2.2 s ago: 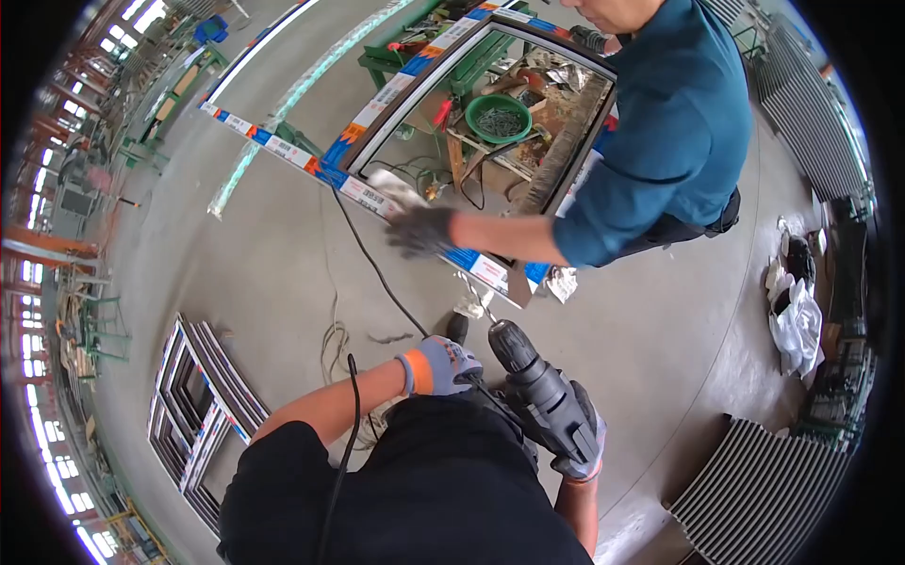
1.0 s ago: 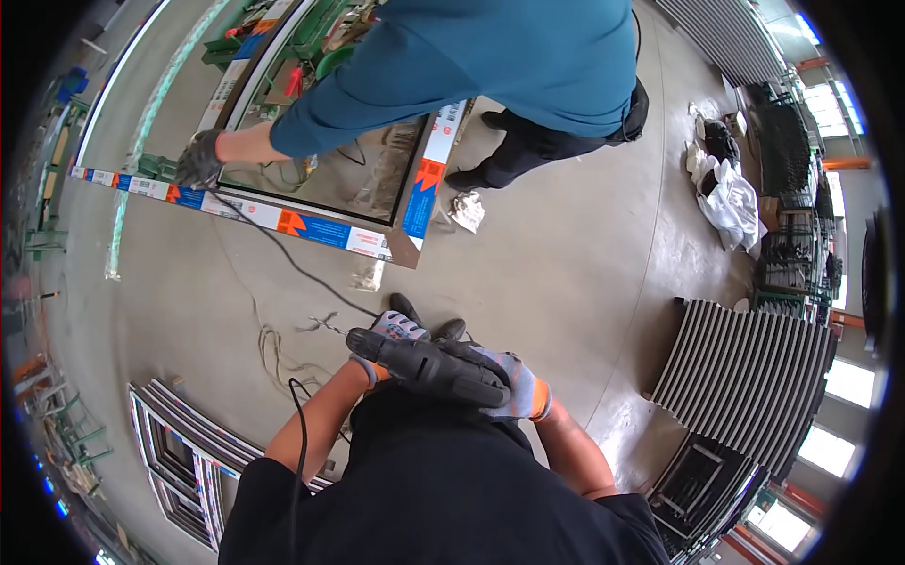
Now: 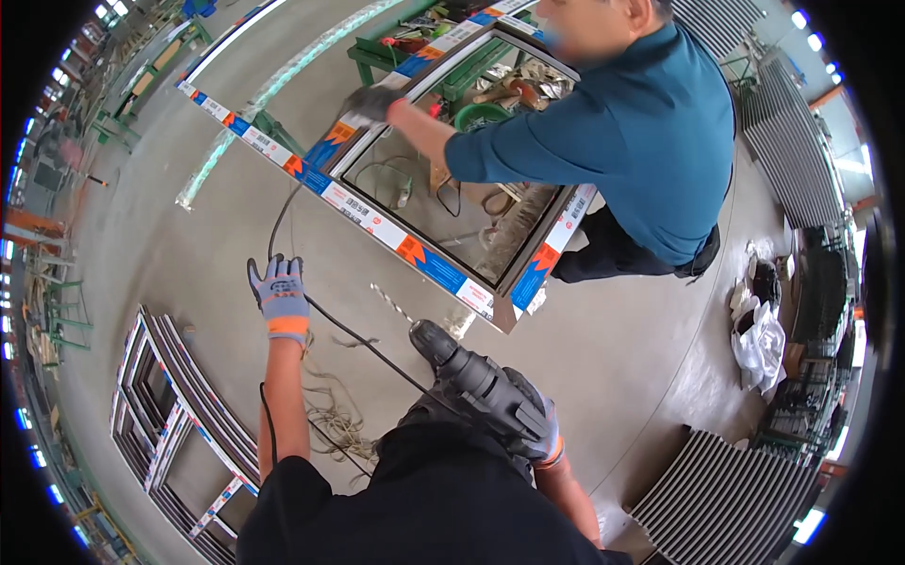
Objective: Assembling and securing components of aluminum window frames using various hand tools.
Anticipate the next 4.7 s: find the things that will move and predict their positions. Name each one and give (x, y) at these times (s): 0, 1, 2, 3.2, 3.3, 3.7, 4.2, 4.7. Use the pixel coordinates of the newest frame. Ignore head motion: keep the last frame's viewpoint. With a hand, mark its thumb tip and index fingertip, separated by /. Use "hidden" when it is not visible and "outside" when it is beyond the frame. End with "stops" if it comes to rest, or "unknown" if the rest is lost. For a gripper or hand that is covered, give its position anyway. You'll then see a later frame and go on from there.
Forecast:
black corded drill: (484, 384) (448, 399) (488, 398) (655, 316) (650, 314) (626, 301) (616, 292) (615, 281)
black power cord: (322, 312) (327, 320) (358, 321) (636, 329) (632, 325) (620, 296) (610, 282) (609, 272)
left hand: (292, 276)/(292, 262) (319, 304)/(310, 291) (356, 308)/(351, 292) (610, 205)/(615, 193) (614, 208)/(620, 195) (607, 208)/(617, 207) stops
right hand: (499, 441)/(505, 373) (480, 451)/(477, 381) (513, 447)/(511, 383) (674, 339)/(648, 324) (669, 335)/(644, 320) (648, 318)/(623, 307) (635, 313)/(617, 294) (633, 300)/(615, 281)

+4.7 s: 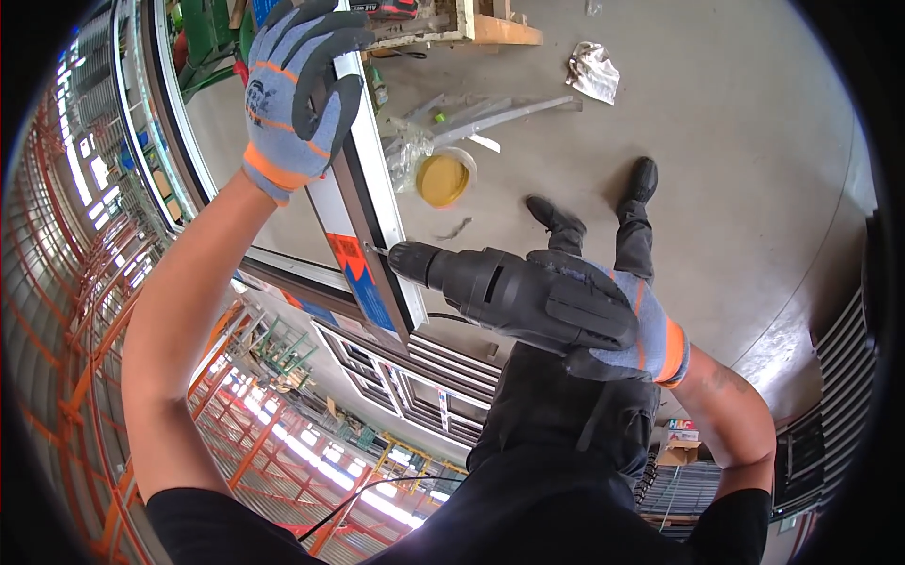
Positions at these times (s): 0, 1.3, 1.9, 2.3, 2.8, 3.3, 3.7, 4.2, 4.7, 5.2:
black corded drill: (515, 295) (490, 288) (488, 283) (483, 279) (475, 275) (477, 276) (469, 269) (521, 311) (734, 385) hidden
black power cord: (447, 316) hidden hidden hidden hidden (515, 233) (515, 211) (491, 337) (467, 432) (377, 509)
left hand: (350, 74)/(376, 34) (333, 142)/(325, 117) (334, 139)/(329, 114) (339, 125)/(329, 109) (345, 131)/(331, 112) (337, 141)/(333, 118) (331, 128)/(326, 105) (339, 140)/(332, 121) (334, 142)/(326, 69) (347, 203)/(323, 156)
right hand: (570, 370)/(546, 264) (551, 363)/(520, 264) (538, 339)/(530, 306) (533, 336)/(526, 300) (526, 324)/(517, 293) (536, 322)/(519, 288) (528, 324)/(504, 258) (578, 391)/(551, 316) (676, 477)/(660, 429) unknown

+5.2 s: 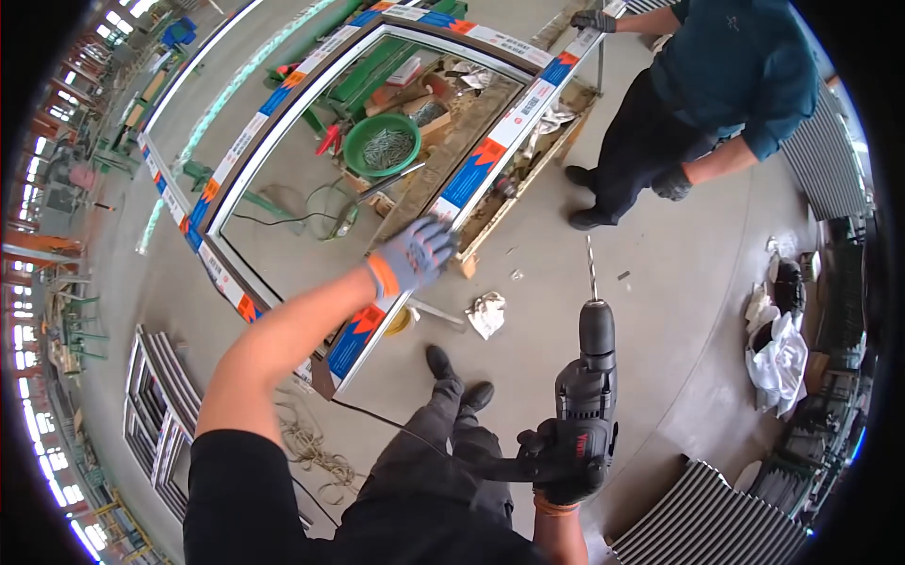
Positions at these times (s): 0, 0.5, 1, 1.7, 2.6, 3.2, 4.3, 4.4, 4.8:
black corded drill: (587, 403) (533, 326) (625, 227) (596, 175) (588, 156) stops
black power cord: (389, 422) (307, 409) (467, 255) (564, 142) (567, 125) (563, 123) (555, 121) (555, 122) (561, 126)
left hand: (442, 280)/(449, 260) (289, 417)/(291, 406) (444, 249)/(448, 238) (563, 92)/(579, 92) (554, 86)/(568, 92) stops
right hand: (603, 464)/(564, 422) (565, 368)/(529, 334) (651, 249)/(623, 240) (625, 198)/(605, 183) (621, 171)/(594, 165) (624, 169)/(595, 163) (623, 164)/(593, 160) (622, 167)/(594, 159) (621, 174)/(597, 166)

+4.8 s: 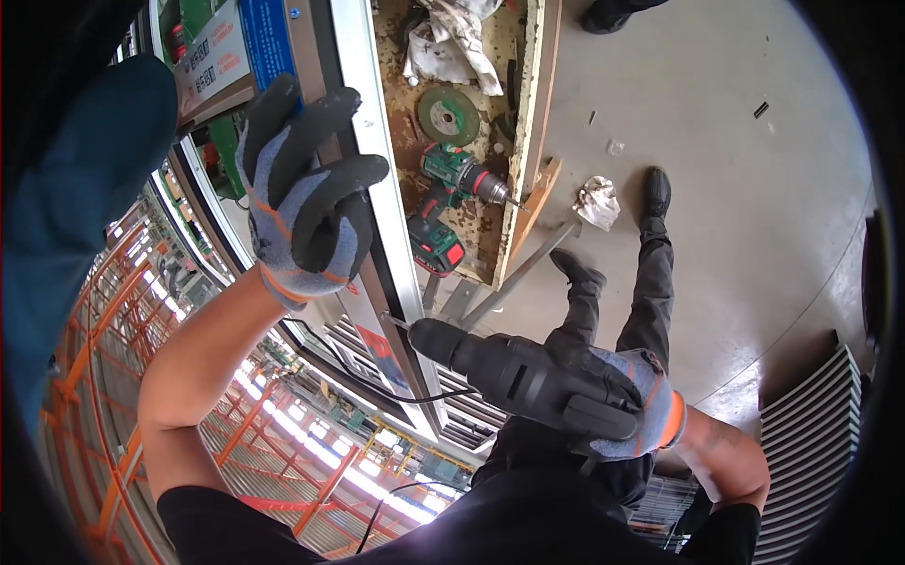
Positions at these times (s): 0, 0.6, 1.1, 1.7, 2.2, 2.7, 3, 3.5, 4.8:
black corded drill: (526, 379) (528, 374) (523, 371) (509, 369) (509, 370) (505, 369) (508, 367) (578, 420) (365, 527)
black power cord: (417, 400) (417, 392) (411, 386) (404, 377) (408, 378) (403, 377) (406, 376) (439, 404) hidden
left hand: (346, 187)/(371, 166) (341, 185)/(371, 163) (349, 175)/(369, 170) (348, 175)/(367, 168) (344, 179)/(371, 170) (341, 178)/(367, 168) (350, 189)/(374, 167) (353, 241)/(378, 201) (448, 475)/(446, 472)
right hand: (583, 457)/(563, 379) (584, 453)/(561, 355) (580, 434)/(560, 354) (569, 425)/(556, 358) (567, 420)/(546, 402) (570, 431)/(542, 353) (575, 424)/(555, 354) (609, 472)/(604, 409) (386, 530)/(370, 518)

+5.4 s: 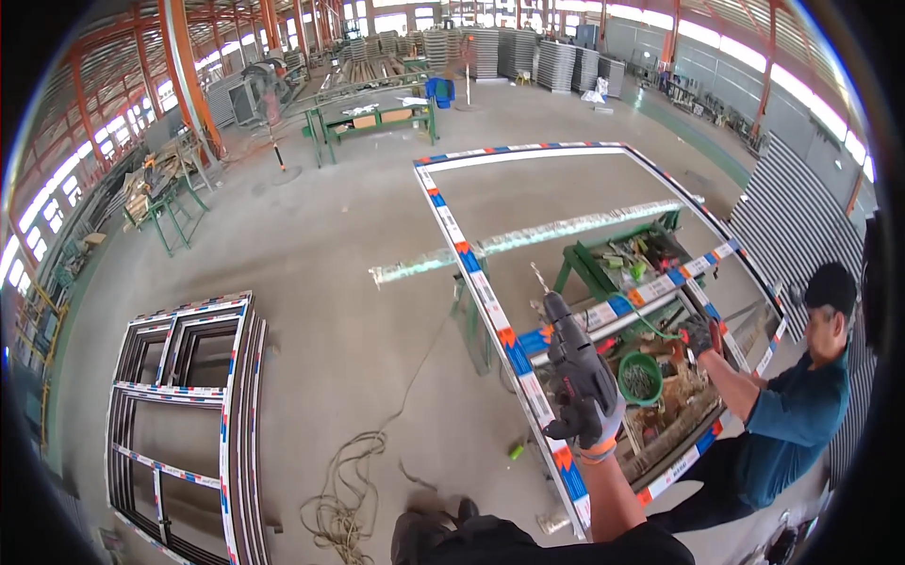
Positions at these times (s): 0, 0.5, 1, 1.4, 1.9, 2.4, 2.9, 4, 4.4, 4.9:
black corded drill: (577, 360) (563, 290) (567, 275) (584, 260) (626, 261) (615, 265) (609, 275) stops
black power cord: hidden hidden hidden (581, 237) (590, 238) (597, 240) (610, 230) hidden hidden hidden
left hand: outside (301, 393)/(298, 397) (442, 219)/(444, 213) (479, 209)/(484, 202) (479, 206)/(485, 203) (487, 210)/(491, 209) (487, 210)/(493, 209) (350, 245)/(351, 249) (325, 275)/(327, 274) (342, 277)/(344, 278)
right hand: (585, 398)/(589, 363) (485, 249)/(505, 248) (543, 221)/(560, 223) (572, 215)/(586, 220) (611, 213)/(617, 225) (604, 224)/(613, 227) (568, 214)/(579, 208) (486, 243)/(489, 252) stops

